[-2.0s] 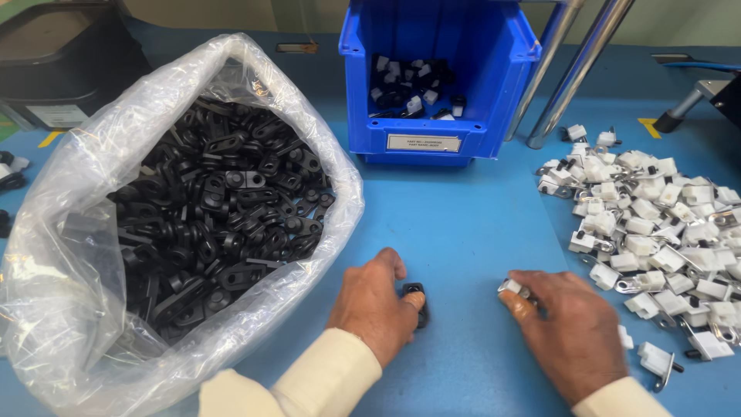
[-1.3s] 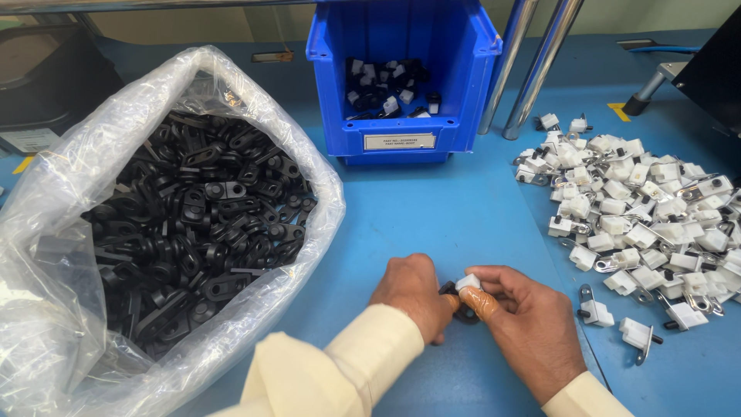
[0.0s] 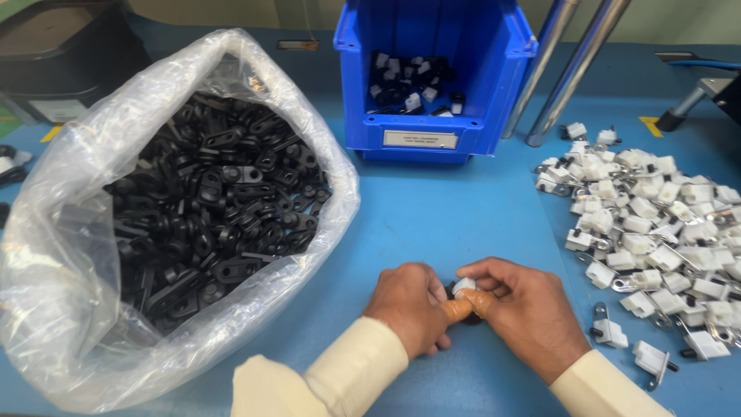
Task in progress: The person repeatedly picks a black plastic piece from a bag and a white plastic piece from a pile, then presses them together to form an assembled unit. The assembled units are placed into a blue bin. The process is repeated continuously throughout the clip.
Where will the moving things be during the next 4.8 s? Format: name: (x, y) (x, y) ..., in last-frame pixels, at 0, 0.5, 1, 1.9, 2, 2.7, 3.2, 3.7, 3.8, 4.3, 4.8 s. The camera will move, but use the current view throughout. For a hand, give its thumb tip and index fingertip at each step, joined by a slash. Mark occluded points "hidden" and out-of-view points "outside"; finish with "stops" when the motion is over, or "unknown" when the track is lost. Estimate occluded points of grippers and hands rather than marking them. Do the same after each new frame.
black plastic piece: (465, 310) (461, 311) (457, 310) (451, 291) (450, 287) (456, 304) (433, 285) (451, 288) (450, 286) (452, 279) (447, 279)
white plastic piece with metal tab: (464, 287) (460, 284) (456, 284) (461, 294) (460, 291) (461, 297) (440, 288) (445, 287) (444, 289) (446, 281) (443, 281)
left hand: (464, 307)/(442, 311) (444, 312)/(442, 310) (445, 295)/(443, 299) (475, 307)/(448, 276) (456, 308)/(430, 300) (464, 295)/(459, 314) (446, 306)/(423, 288) (454, 304)/(443, 279) (453, 307)/(443, 279) (455, 300)/(447, 268) (456, 294)/(440, 269)
right hand: (464, 292)/(460, 275) (466, 289)/(457, 272) (455, 288)/(453, 267) (462, 279)/(462, 288) (462, 278)/(464, 287) (459, 275)/(461, 288) (459, 266)/(458, 298) (465, 271)/(463, 290) (464, 277)/(457, 290) (469, 292)/(464, 306) (471, 294)/(465, 306)

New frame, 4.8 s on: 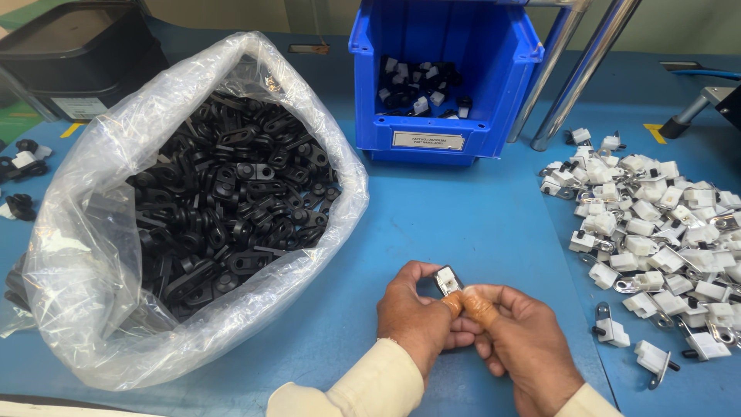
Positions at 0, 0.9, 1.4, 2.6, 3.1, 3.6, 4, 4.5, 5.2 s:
black plastic piece: (452, 279) (465, 295) (476, 274) (475, 283) (475, 279) (479, 274) (478, 278) (479, 286) (483, 291)
white plastic piece with metal tab: (447, 281) (472, 299) (478, 279) (480, 287) (477, 284) (482, 281) (481, 282) (482, 291) (486, 297)
left hand: (460, 294)/(445, 270) (476, 307)/(457, 302) (475, 287)/(471, 291) (485, 298)/(476, 297) (480, 295)/(475, 296) (481, 288)/(483, 294) (477, 295)/(480, 296) (483, 301)/(476, 300) (487, 304)/(479, 302)
right hand: (474, 295)/(469, 307) (484, 279)/(476, 289) (503, 277)/(491, 293) (498, 277)/(491, 292) (489, 277)/(486, 296) (503, 273)/(492, 289) (496, 281)/(492, 294) (507, 281)/(497, 290) (503, 267)/(500, 287)

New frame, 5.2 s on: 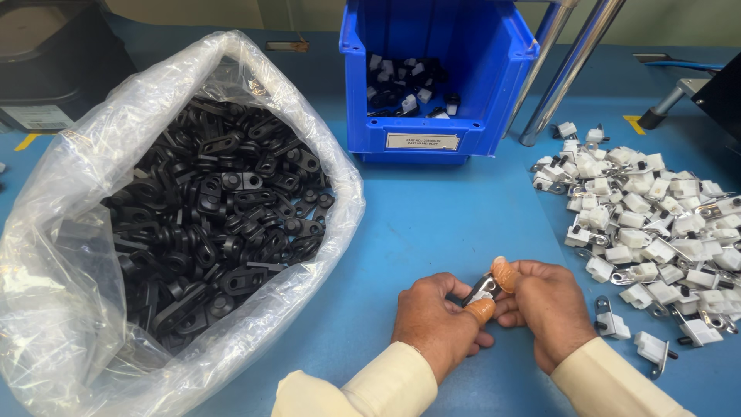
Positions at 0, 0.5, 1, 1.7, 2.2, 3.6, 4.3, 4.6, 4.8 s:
black plastic piece: (479, 288) (472, 294) (474, 287) (467, 286) (458, 285) hidden hidden hidden hidden
white plastic piece with metal tab: (483, 294) (479, 296) (479, 292) (474, 285) (470, 285) hidden hidden hidden hidden
white plastic piece with metal tab: (652, 349) (652, 349) (652, 349) (652, 349) (652, 349) (644, 341) (640, 331) (496, 337) (508, 343)
left hand: (485, 303)/(477, 300) (485, 301)/(473, 301) (484, 298)/(473, 299) (473, 301)/(465, 283) (466, 302)/(455, 254) (351, 243)/(352, 234) (277, 211)/(277, 197) (300, 229)/(295, 219) (303, 223)/(297, 212)
right hand: (497, 263)/(494, 283) (481, 278)/(480, 277) (499, 308)/(486, 275) (496, 295)/(484, 277) (492, 297)/(480, 276) (650, 339)/(657, 325) (624, 337)/(628, 318) (495, 350)/(491, 322) (490, 350)/(496, 325)

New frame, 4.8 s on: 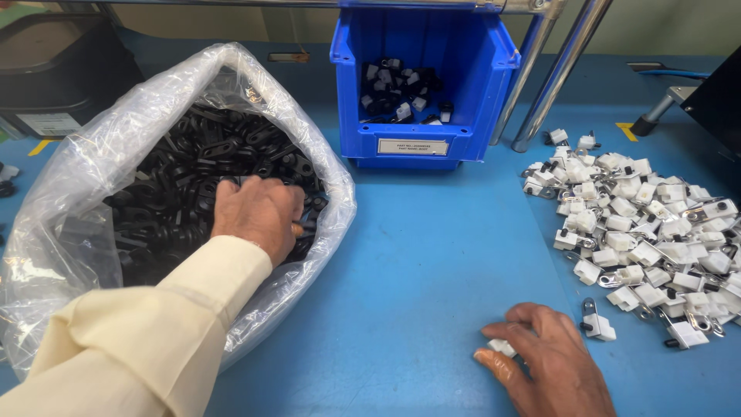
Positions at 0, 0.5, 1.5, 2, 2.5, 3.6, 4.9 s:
black plastic piece: hidden (429, 287) (420, 309) (484, 314) (475, 311) (461, 309) (462, 299)
white plastic piece with metal tab: (501, 346) (522, 342) (497, 304) (495, 288) (485, 294) (475, 310) (469, 291)
left hand: (300, 226)/(295, 216) (420, 295)/(425, 283) (416, 302)/(407, 292) (474, 296)/(456, 296) (458, 300)/(449, 313) (454, 306)/(455, 319) (472, 311)/(455, 322)
right hand: (484, 354)/(491, 329) (507, 348)/(513, 318) (489, 310)/(504, 286) (493, 301)/(499, 282) (484, 306)/(492, 281) (471, 317)/(477, 292) (472, 292)/(464, 283)

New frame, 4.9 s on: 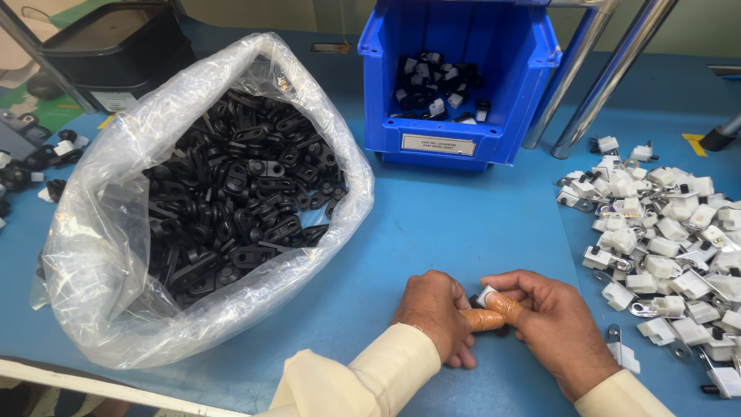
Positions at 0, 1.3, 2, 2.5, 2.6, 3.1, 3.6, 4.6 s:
black plastic piece: (477, 305) (478, 304) (488, 325) (478, 305) (477, 307) (471, 296) (489, 304) (471, 291)
white plastic piece with metal tab: (487, 298) (490, 303) (493, 315) (495, 295) (498, 294) (476, 294) (485, 305) (475, 298)
left hand: (486, 319)/(467, 327) (487, 317)/(463, 317) (496, 324)/(485, 336) (494, 316)/(481, 328) (488, 315)/(478, 319) (479, 310)/(473, 282) (489, 325)/(486, 292) (481, 317)/(471, 289)
right hand: (490, 299)/(484, 289) (493, 294)/(491, 296) (487, 301)/(488, 307) (478, 290)/(496, 297) (472, 287)/(493, 288) (497, 289)/(490, 307) (508, 303)/(500, 316) (496, 304)/(485, 312)

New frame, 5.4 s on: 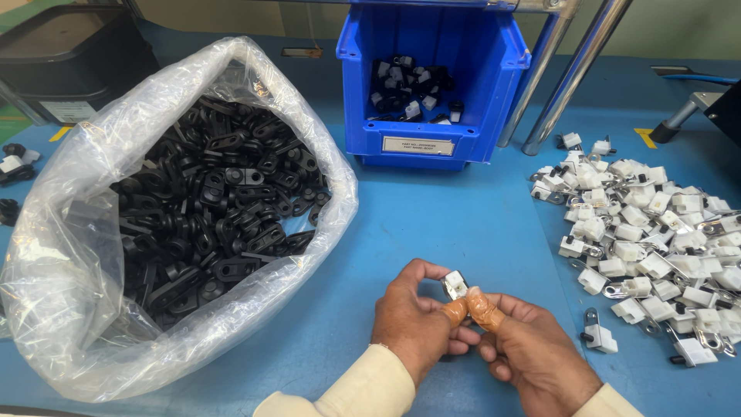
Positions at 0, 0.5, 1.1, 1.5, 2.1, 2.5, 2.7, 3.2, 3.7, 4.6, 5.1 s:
black plastic piece: (452, 286) (458, 289) (469, 306) (480, 301) (490, 295) (481, 301) (481, 302) (477, 312) (481, 312) (471, 305) (474, 305)
white plastic piece with metal tab: (456, 286) (454, 289) (476, 309) (481, 300) (487, 292) (485, 303) (485, 306) (483, 318) (484, 316) (477, 310) (480, 309)
left hand: (463, 303)/(448, 277) (462, 305)/(445, 283) (468, 305)/(465, 298) (466, 296)/(476, 304) (484, 292)/(476, 303) (486, 306)/(476, 304) (487, 308)/(476, 302) (495, 322)/(482, 313) (499, 322)/(479, 314) (491, 313)/(475, 309) (492, 315)/(474, 307)
right hand: (480, 293)/(468, 312) (491, 286)/(473, 310) (488, 295)/(479, 307) (501, 290)/(490, 304) (521, 299)/(499, 302) (505, 291)/(495, 307) (507, 292)/(497, 307) (498, 300)/(494, 313) (515, 295)/(504, 313) (502, 303)/(494, 307) (500, 313)/(488, 293)

